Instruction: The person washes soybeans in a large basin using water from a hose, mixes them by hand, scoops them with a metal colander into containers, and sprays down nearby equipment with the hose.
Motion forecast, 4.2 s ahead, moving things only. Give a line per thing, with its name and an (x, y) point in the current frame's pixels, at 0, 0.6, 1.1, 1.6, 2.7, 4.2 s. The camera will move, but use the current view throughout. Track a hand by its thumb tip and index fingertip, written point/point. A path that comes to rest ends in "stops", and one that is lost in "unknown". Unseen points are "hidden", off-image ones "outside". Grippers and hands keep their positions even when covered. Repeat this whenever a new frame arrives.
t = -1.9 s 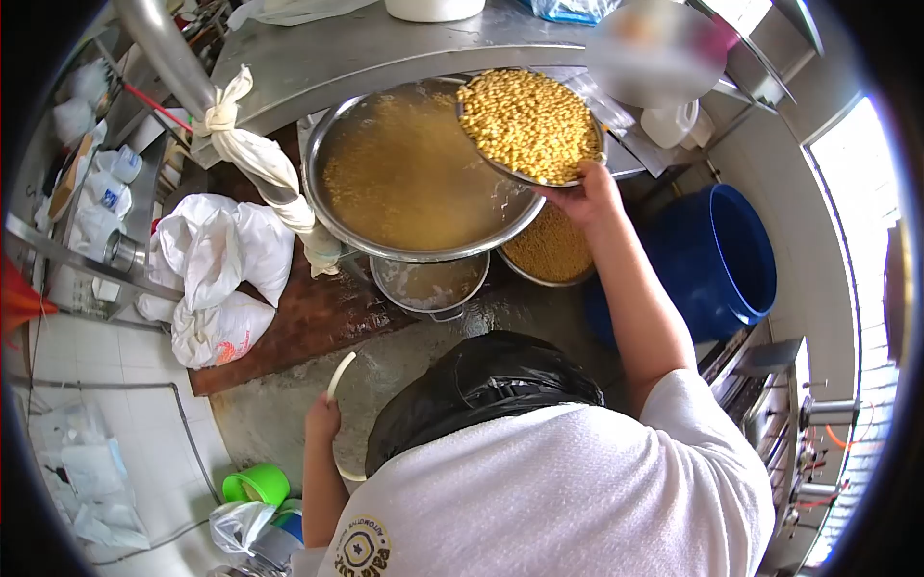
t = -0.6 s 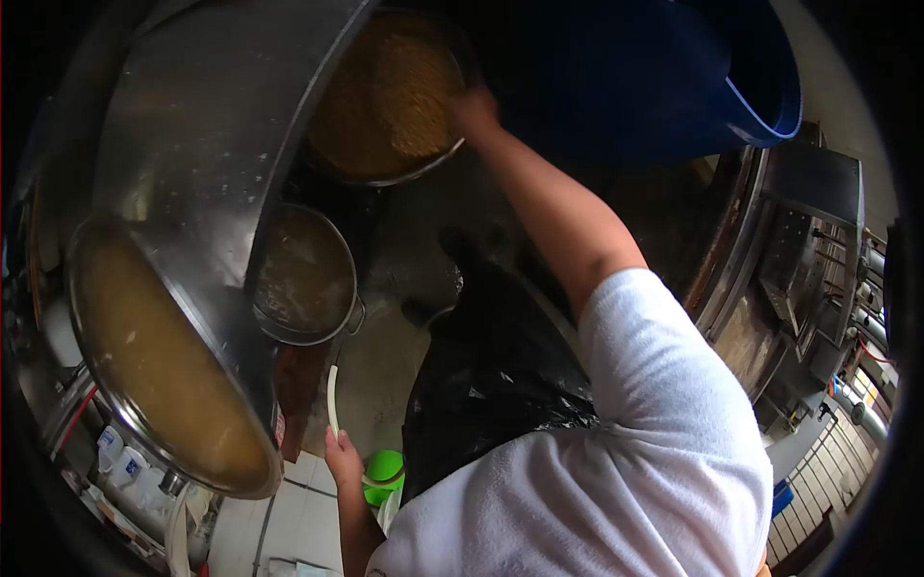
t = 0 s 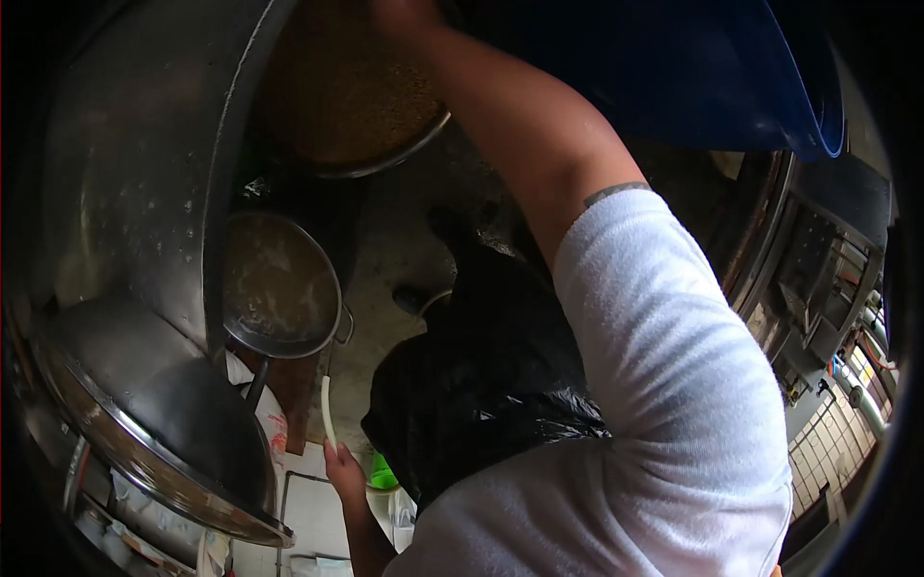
metal colander: (378, 43) outside (541, 211) hidden (120, 544) (120, 489)
cream water hose: (328, 423) (332, 433) (329, 450) (628, 417) (350, 491) (296, 556)
left hand: (340, 446)/(328, 438) (344, 454)/(332, 447) (340, 466)/(328, 454) (333, 453)/(325, 446) (357, 498)/(353, 491) (241, 556)/(220, 542)
right hand: outside (398, 1)/outside (578, 274)/(567, 251) outside unknown

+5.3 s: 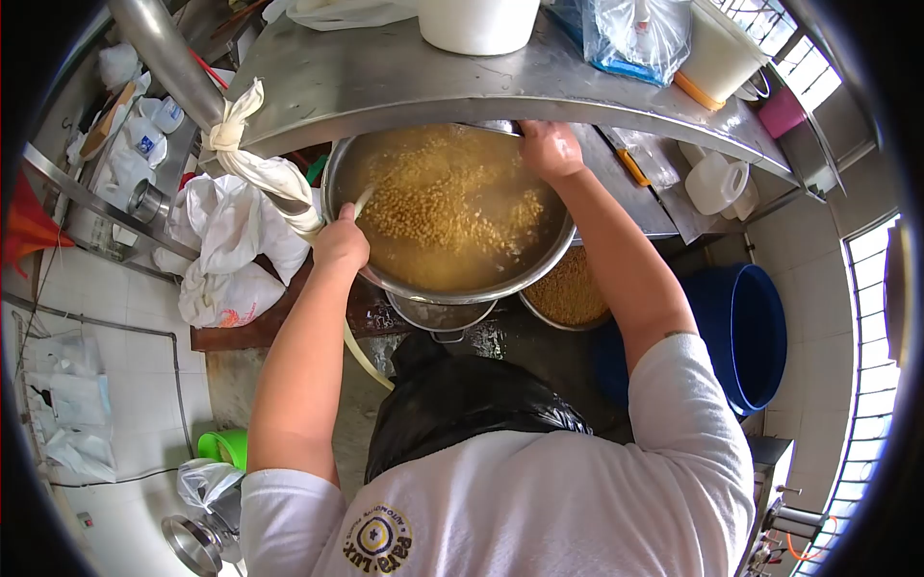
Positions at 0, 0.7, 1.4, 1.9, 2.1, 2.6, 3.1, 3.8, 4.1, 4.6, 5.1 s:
metal colander: (491, 128) (473, 157) (458, 181) (436, 222) (435, 218) (465, 201) (557, 212) (656, 379) (646, 375) (642, 333) (654, 316)
cream water hose: (351, 340) (355, 345) (355, 341) (353, 335) (352, 330) (346, 321) (340, 313) (333, 305) (333, 303) (328, 301) (341, 311)
right hand: (525, 133)/(508, 107) (500, 124)/(495, 104) (503, 197)/(497, 176) (477, 230)/(478, 231) (482, 230)/(483, 230) (500, 226)/(497, 217) (574, 254)/(570, 248) (650, 418)/(654, 417) (639, 413)/(643, 411) (639, 369)/(642, 368) (654, 356)/(656, 354)

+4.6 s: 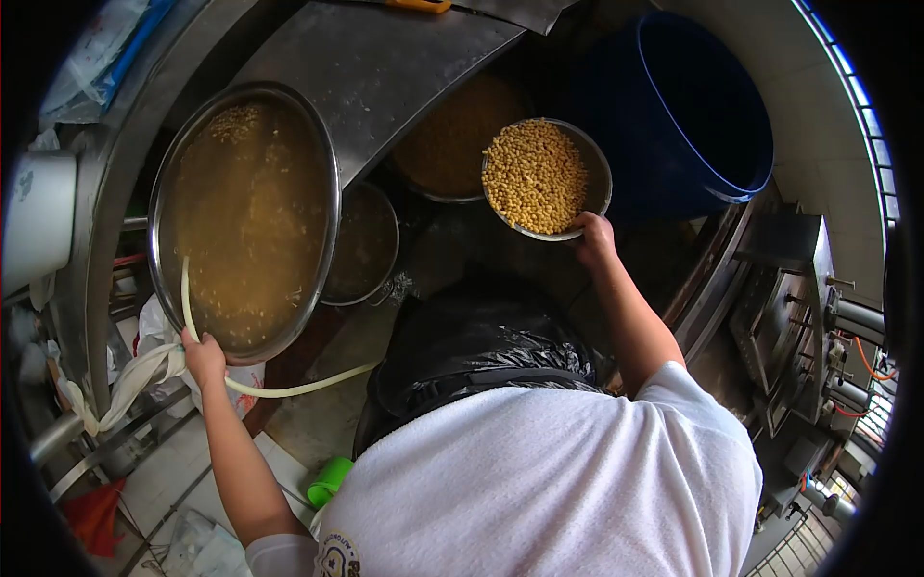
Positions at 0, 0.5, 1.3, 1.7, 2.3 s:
metal colander: (547, 179) (539, 159) (191, 251) (184, 307) (198, 313)
cream water hose: (243, 389) (252, 391) (272, 427) (250, 440) (276, 436)
left hand: (204, 334)/(187, 325) (209, 335)/(197, 325) (208, 369)/(199, 356) (254, 453)/(246, 437) (278, 447)/(272, 435)
right hand: (575, 218)/(579, 213) (578, 201)/(579, 196) (237, 181)/(201, 139) (237, 253)/(183, 252) (274, 303)/(254, 290)

